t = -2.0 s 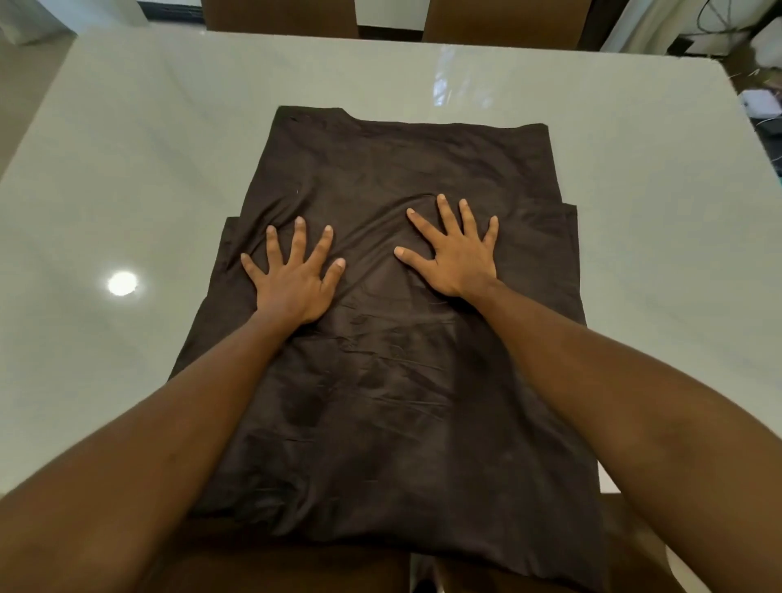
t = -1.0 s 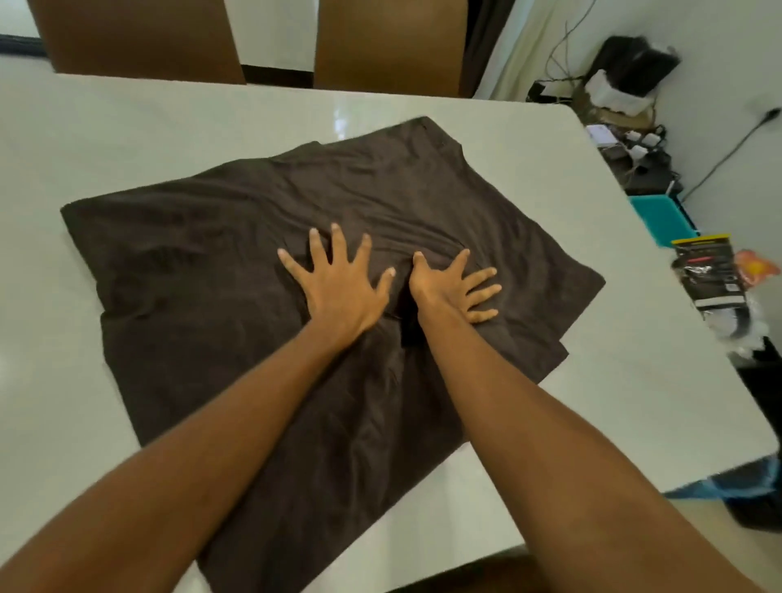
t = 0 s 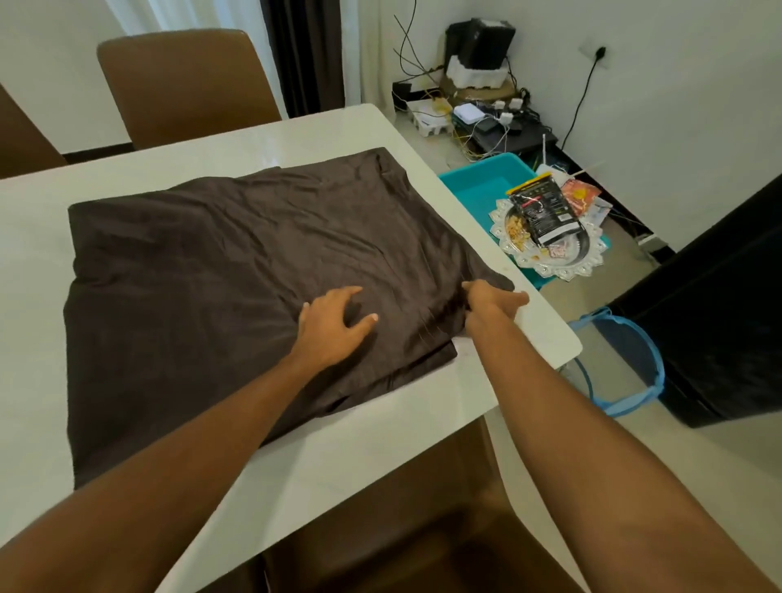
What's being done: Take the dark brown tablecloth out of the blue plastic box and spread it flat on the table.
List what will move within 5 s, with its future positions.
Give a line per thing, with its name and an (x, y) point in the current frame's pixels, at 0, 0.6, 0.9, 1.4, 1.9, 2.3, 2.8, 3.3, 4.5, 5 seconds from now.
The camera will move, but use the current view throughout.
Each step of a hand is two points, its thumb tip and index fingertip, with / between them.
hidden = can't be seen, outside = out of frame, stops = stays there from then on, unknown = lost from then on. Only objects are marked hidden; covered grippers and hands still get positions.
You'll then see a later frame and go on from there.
dark brown tablecloth: (263, 293) (249, 302) (263, 302) (236, 319) outside outside outside outside outside outside
left hand: (376, 315)/(358, 289) (354, 273)/(368, 241) (345, 314)/(394, 298) (183, 308)/(205, 294) outside outside outside outside outside outside
right hand: (461, 287)/(495, 294) (394, 197)/(376, 214) (374, 203)/(379, 217) (282, 175)/(284, 135) outside outside (4, 390)/(62, 345) outside/(31, 302) outside outside

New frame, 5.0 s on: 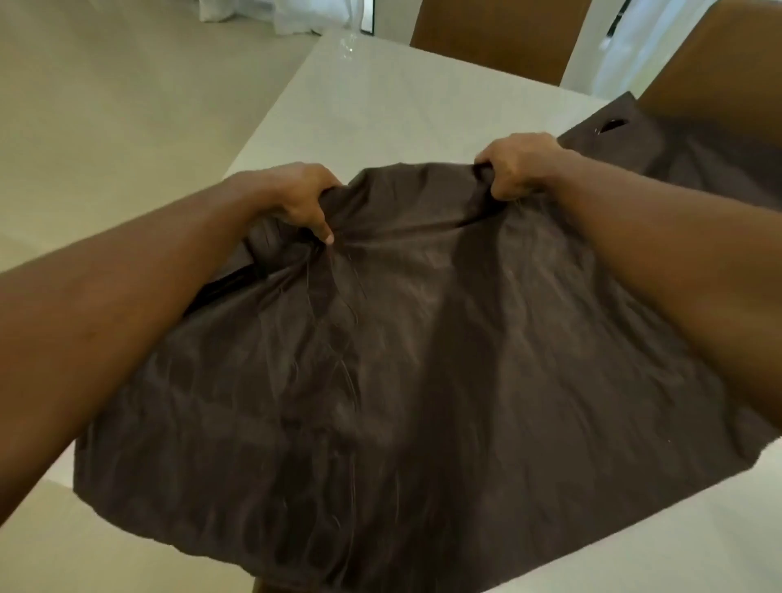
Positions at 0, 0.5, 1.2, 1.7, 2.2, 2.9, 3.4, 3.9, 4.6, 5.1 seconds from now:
dark brown tablecloth: (428, 361) (452, 111) (441, 300) (491, 387) (530, 411) (676, 509) (592, 450) (567, 433) (588, 430) (702, 464)
left hand: (332, 244)/(337, 212) outside (413, 479)/(438, 422) (661, 580)/(607, 500) outside/(615, 498) (757, 469)/(719, 445) (626, 270)/(552, 232) (575, 264)/(596, 225) (607, 211)/(605, 226) (745, 306)/(710, 306)
right hand: (509, 194)/(487, 185) outside (668, 323)/(649, 266) (715, 369)/(729, 337) (704, 416)/(717, 374) outside/(715, 515) (774, 338)/(766, 344) (672, 227)/(669, 244) (699, 218)/(689, 207) outside

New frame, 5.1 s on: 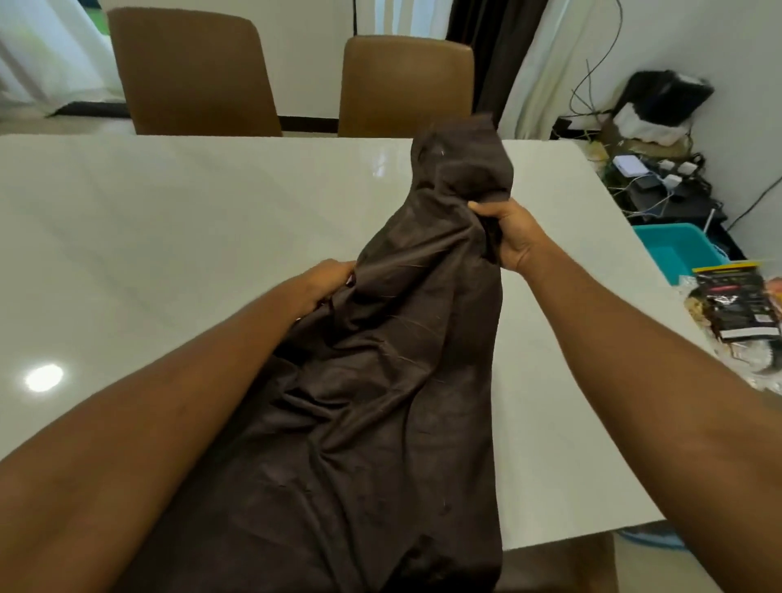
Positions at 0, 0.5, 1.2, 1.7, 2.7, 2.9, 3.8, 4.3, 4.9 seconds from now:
dark brown tablecloth: (360, 397) (368, 384) (334, 388) (331, 359) (316, 338) (338, 338) (389, 361) (423, 387) (438, 400)
left hand: (355, 271)/(351, 277) (295, 190)/(282, 192) (304, 294)/(281, 264) (303, 258)/(286, 235) (375, 324)/(364, 286) (398, 311)/(384, 274) (606, 510)/(569, 417) (591, 523)/(556, 433) (621, 529)/(552, 429)
right hand: (466, 210)/(459, 200) (441, 192)/(438, 181) (416, 260)/(440, 227) (369, 252)/(388, 231) (380, 297)/(392, 271) (403, 277)/(416, 252) (546, 392)/(552, 395) (564, 395)/(550, 396) (585, 455)/(568, 452)

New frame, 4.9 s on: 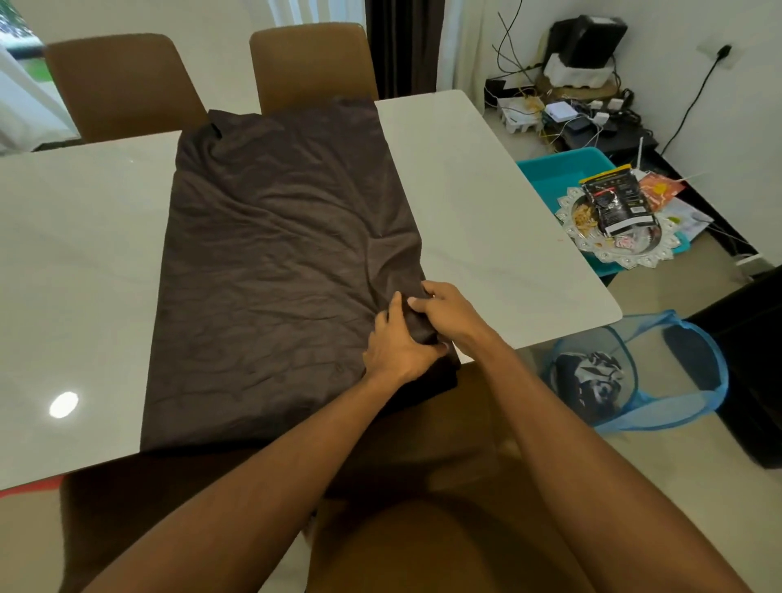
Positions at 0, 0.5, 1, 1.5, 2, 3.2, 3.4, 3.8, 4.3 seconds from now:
dark brown tablecloth: (293, 275) (290, 271) (322, 264) (323, 260) (323, 258) (322, 259) (324, 258) (326, 263) (304, 269)
left hand: (445, 347)/(397, 292) (359, 346)/(383, 298) (345, 379)/(351, 321) (373, 326)/(361, 278) (334, 300)/(338, 261) (335, 292)/(320, 276) (322, 296)/(313, 278) (249, 306)/(249, 295) (99, 356)/(111, 332)
right hand: (411, 299)/(404, 302) (402, 336)/(424, 319) (463, 305)/(463, 299) (446, 289)/(455, 268) (474, 285)/(465, 270) (341, 270)/(346, 281) (342, 267)/(348, 278) (316, 256)/(348, 244) (240, 229)/(283, 238)

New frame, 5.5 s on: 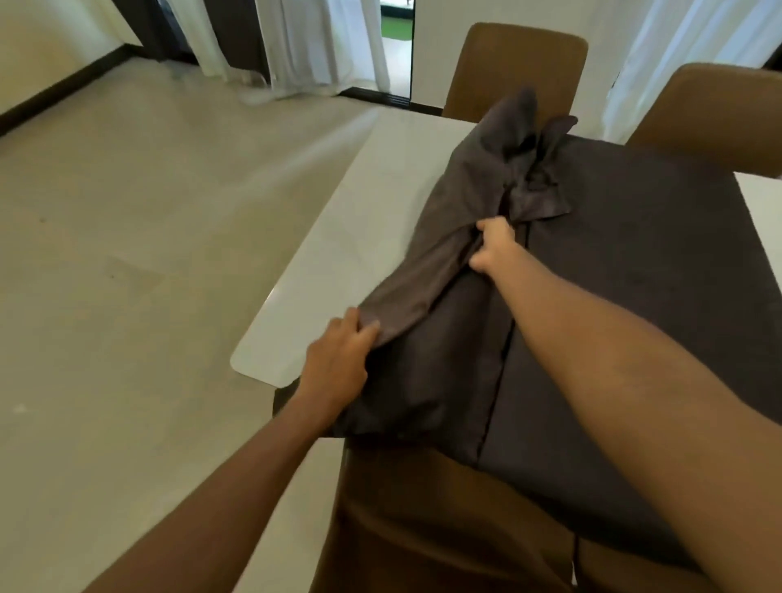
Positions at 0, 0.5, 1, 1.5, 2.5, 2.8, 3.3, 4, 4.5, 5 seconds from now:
dark brown tablecloth: (544, 312) (565, 320) (570, 332) (576, 333) (643, 361) (642, 358) (644, 361) (572, 344) (652, 389) (607, 389)
left hand: (355, 352)/(371, 324) (420, 346)/(404, 332) (504, 334)/(488, 301) (503, 327)/(485, 294) (602, 417)/(567, 373) (605, 417)/(575, 376) (608, 381)/(598, 358) (512, 240)/(517, 205) (561, 287)/(537, 304) (555, 270)/(517, 207)
right hand: (475, 225)/(467, 218) (474, 246)/(486, 232) (568, 336)/(562, 306) (711, 375)/(743, 341) outside outside (727, 380)/(727, 341) (645, 268)/(642, 264) (690, 368)/(688, 362) (668, 293)/(646, 232)

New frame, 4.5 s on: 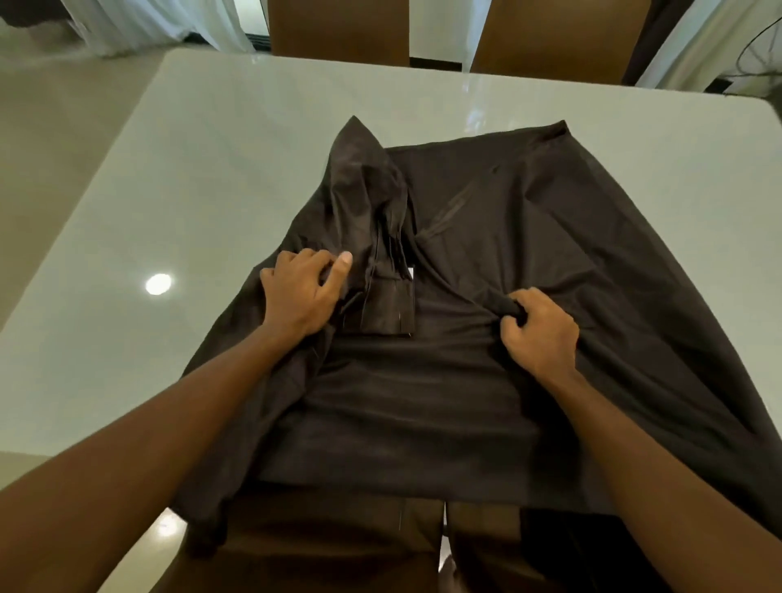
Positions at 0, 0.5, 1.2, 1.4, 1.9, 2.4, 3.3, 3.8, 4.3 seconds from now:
dark brown tablecloth: (464, 348) (440, 351) (450, 363) (476, 392) (474, 386) outside (431, 379) (436, 354) (495, 217)
left hand: (346, 255)/(336, 276) (365, 229)/(315, 158) (383, 297)/(362, 237) (367, 351)/(366, 283) (336, 211)/(339, 197) unknown
right hand: (508, 314)/(508, 307) (492, 232)/(465, 166) (482, 255)/(508, 245) (505, 358)/(488, 271) (573, 205)/(576, 193) outside (500, 249)/(503, 200) (534, 221)/(520, 207) (603, 85)/(590, 53)

